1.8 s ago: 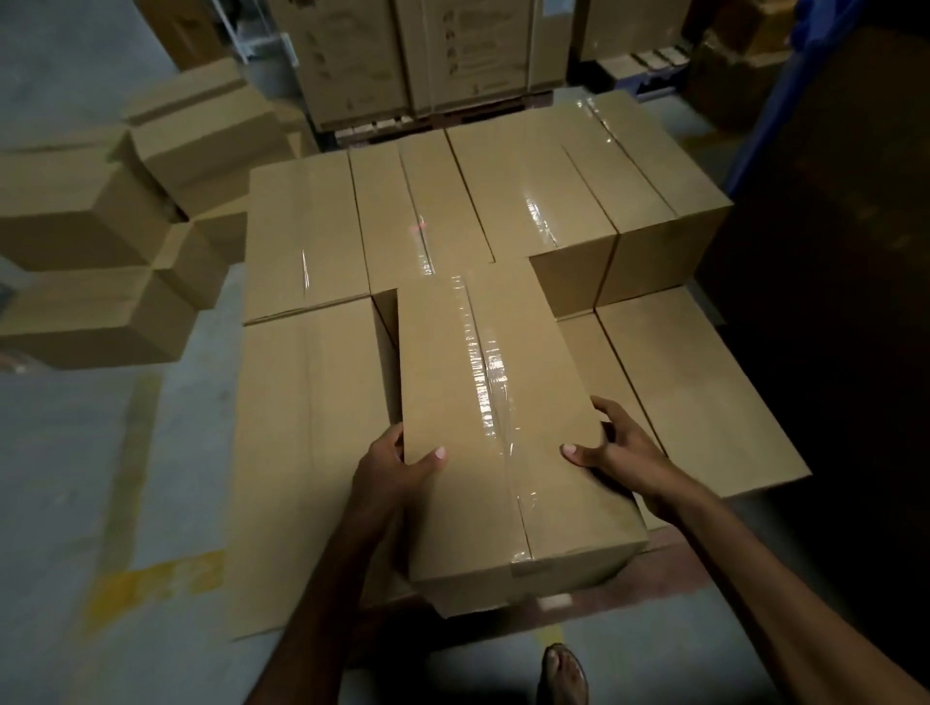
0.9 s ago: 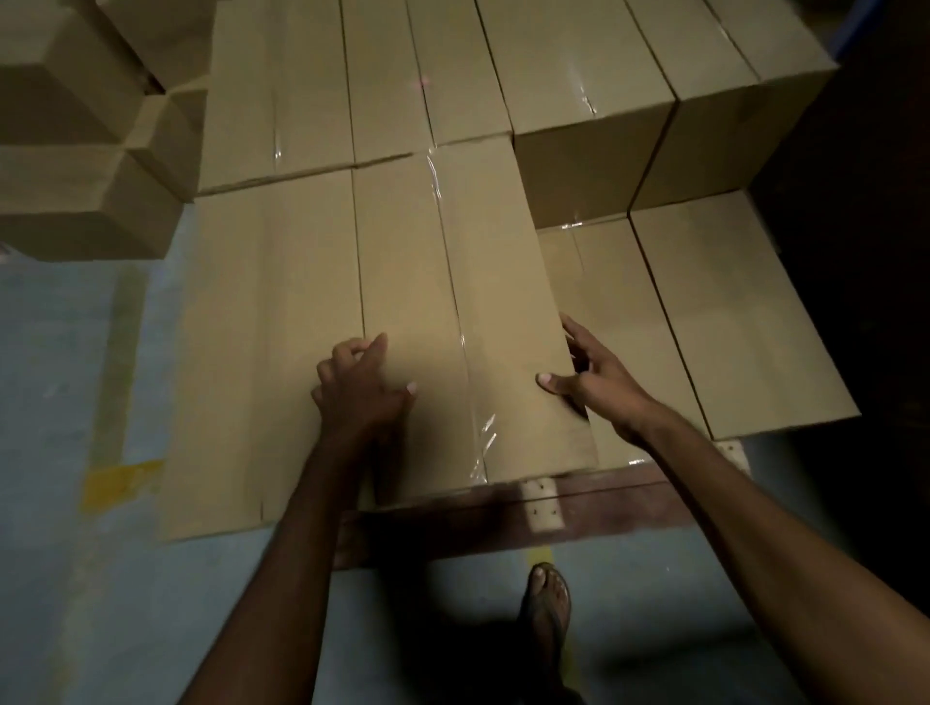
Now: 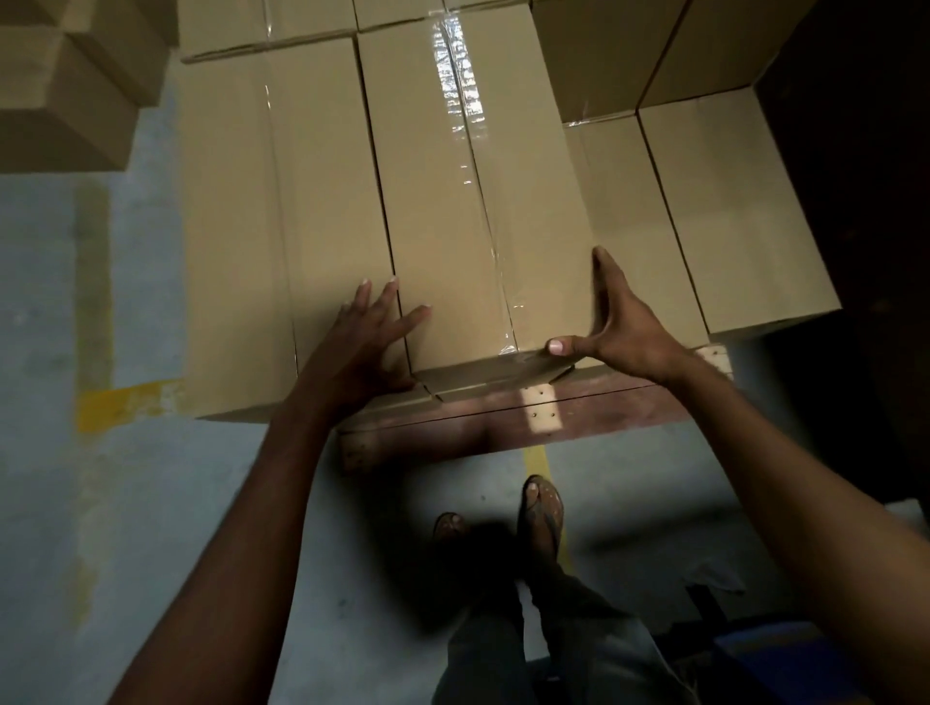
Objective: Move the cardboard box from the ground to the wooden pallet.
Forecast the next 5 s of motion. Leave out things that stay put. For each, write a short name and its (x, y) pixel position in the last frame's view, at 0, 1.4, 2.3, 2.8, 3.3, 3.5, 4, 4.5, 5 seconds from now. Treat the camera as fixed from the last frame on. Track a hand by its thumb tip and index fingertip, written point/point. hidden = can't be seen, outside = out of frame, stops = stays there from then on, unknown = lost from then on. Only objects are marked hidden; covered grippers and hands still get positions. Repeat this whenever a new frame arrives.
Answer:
taped brown cardboard box: (477, 196) (485, 177) stops
taped brown cardboard box: (58, 102) (58, 102) (58, 102) (58, 102) (58, 102) (58, 102) (58, 102) (58, 102) (34, 122)
left hand: (415, 384)/(423, 303) (390, 343)/(358, 264) outside outside outside outside outside outside outside
right hand: (550, 349)/(595, 253) (530, 328)/(554, 253) outside outside outside outside outside outside outside

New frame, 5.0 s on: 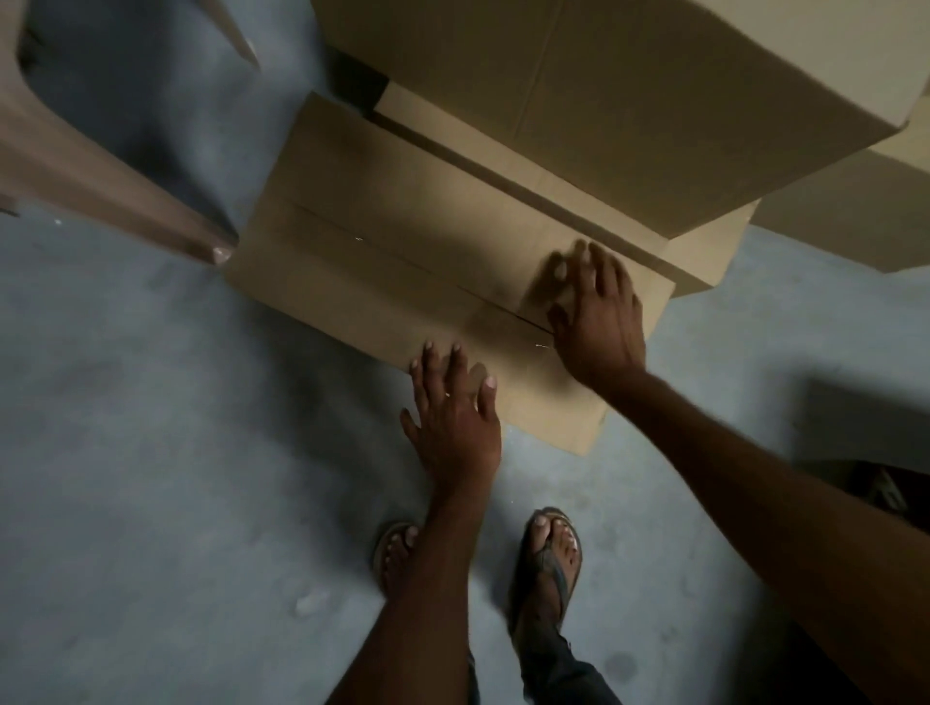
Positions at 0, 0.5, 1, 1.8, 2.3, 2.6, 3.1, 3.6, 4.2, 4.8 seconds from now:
taped brown cardboard box: (443, 276) (419, 307) (472, 478) hidden hidden hidden hidden hidden hidden hidden
left hand: (488, 383)/(461, 350) (447, 393)/(377, 386) (164, 659)/(61, 496) unknown
right hand: (547, 303)/(577, 247) (523, 309)/(545, 260) outside/(761, 519) unknown

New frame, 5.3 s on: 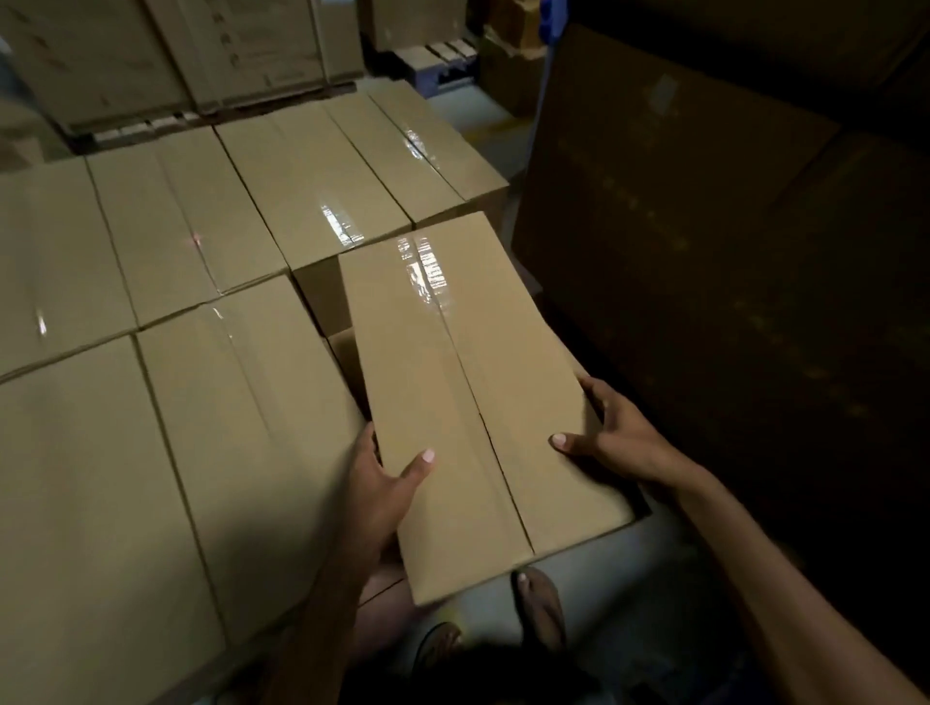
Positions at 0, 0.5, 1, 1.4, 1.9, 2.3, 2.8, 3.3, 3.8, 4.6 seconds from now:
taped brown cardboard box: (472, 400) (447, 379) (424, 365) (425, 363) (433, 382) (428, 368) (423, 373) (418, 363) stops
left hand: (431, 455)/(389, 422) (432, 413)/(387, 406) (401, 421)/(360, 397) (419, 462)/(373, 425) (405, 539)/(395, 482) (414, 548)/(399, 484) (427, 535)/(389, 468) (430, 525)/(391, 463) (426, 527)/(394, 466) (430, 537)/(401, 472)
right hand: (550, 442)/(570, 375) (518, 398)/(514, 355) (498, 388)/(491, 348) (493, 383)/(499, 347) (503, 459)/(505, 397) (515, 476)/(509, 400) (466, 378)/(499, 349) (461, 381)/(496, 346) (486, 435)/(502, 389) (483, 444)/(491, 405)

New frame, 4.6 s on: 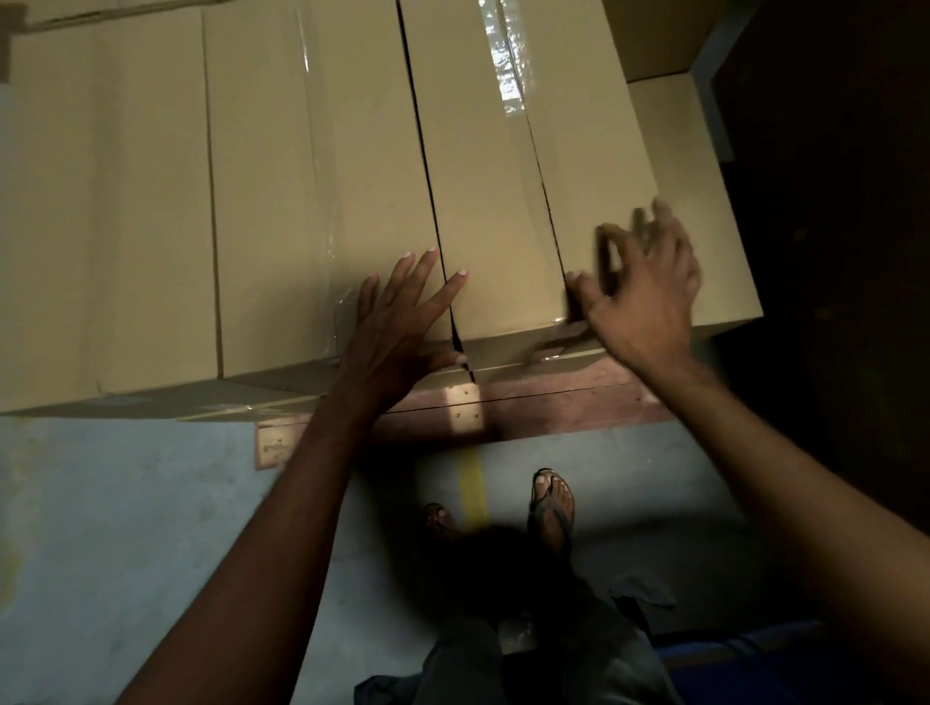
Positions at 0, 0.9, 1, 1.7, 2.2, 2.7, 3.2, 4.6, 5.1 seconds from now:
taped brown cardboard box: (109, 204) (109, 204) (109, 204) (109, 204) (111, 228) (110, 230) (110, 230) (100, 192) (94, 181)
left hand: (464, 359)/(455, 271) (298, 327)/(278, 287) (251, 320)/(242, 289) (14, 346)/(41, 357) (49, 271)/outside (65, 282)/(3, 242) (40, 186)/(5, 168) (18, 38)/(37, 48) (34, 184)/(96, 205)
right hand: (574, 272)/(606, 228) (360, 380)/(347, 285) (332, 372)/(329, 285) (220, 390)/(208, 309) (156, 308)/(216, 247) (155, 291)/(220, 239) (22, 214)/(73, 157) (26, 40)/outside (12, 197)/(62, 169)

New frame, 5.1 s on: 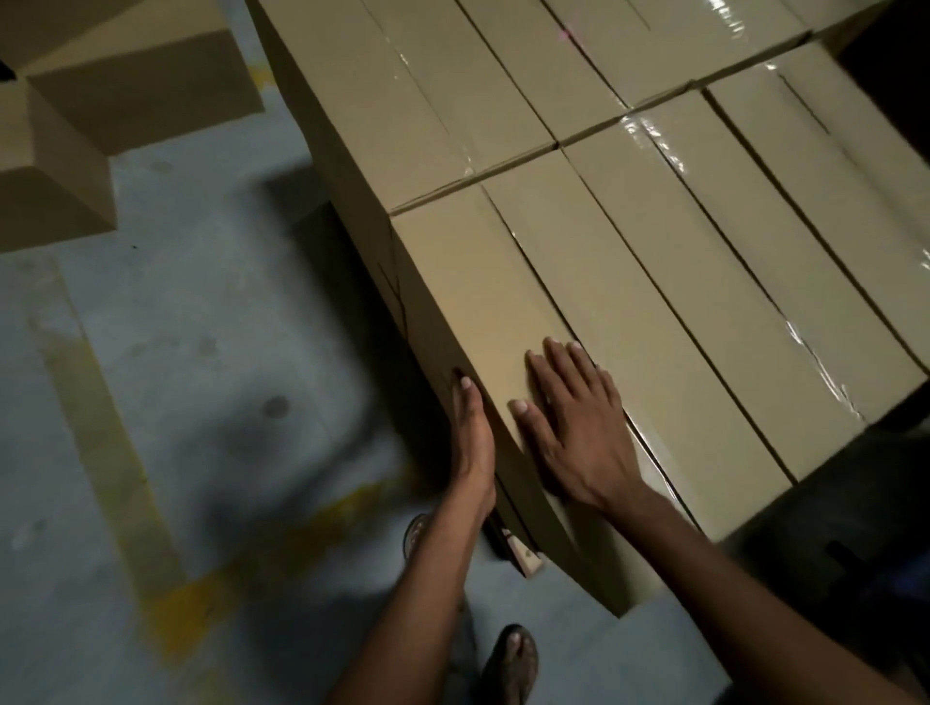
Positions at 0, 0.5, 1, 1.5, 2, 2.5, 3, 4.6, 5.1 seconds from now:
left hand: (475, 378)/(469, 377) (544, 546)/(522, 491) (522, 572)/(517, 545) (536, 517)/(562, 537) (432, 586)/(415, 545) unknown
right hand: (531, 402)/(542, 355) (645, 600)/(630, 538) (619, 661)/(631, 633) (611, 631)/(645, 587) outside/(557, 696) outside outside outside outside

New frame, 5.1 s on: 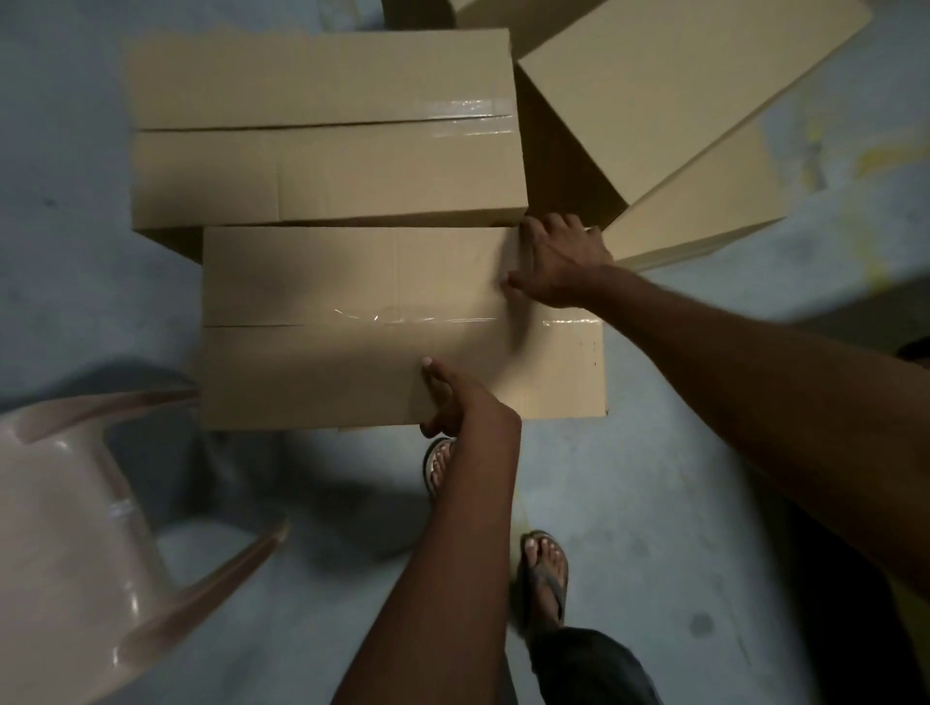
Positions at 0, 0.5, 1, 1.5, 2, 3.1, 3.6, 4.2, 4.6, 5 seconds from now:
taped brown cardboard box: (400, 326) (420, 412) outside outside outside hidden outside outside outside outside
right hand: (503, 275)/(527, 218) (552, 420)/(575, 375) unknown

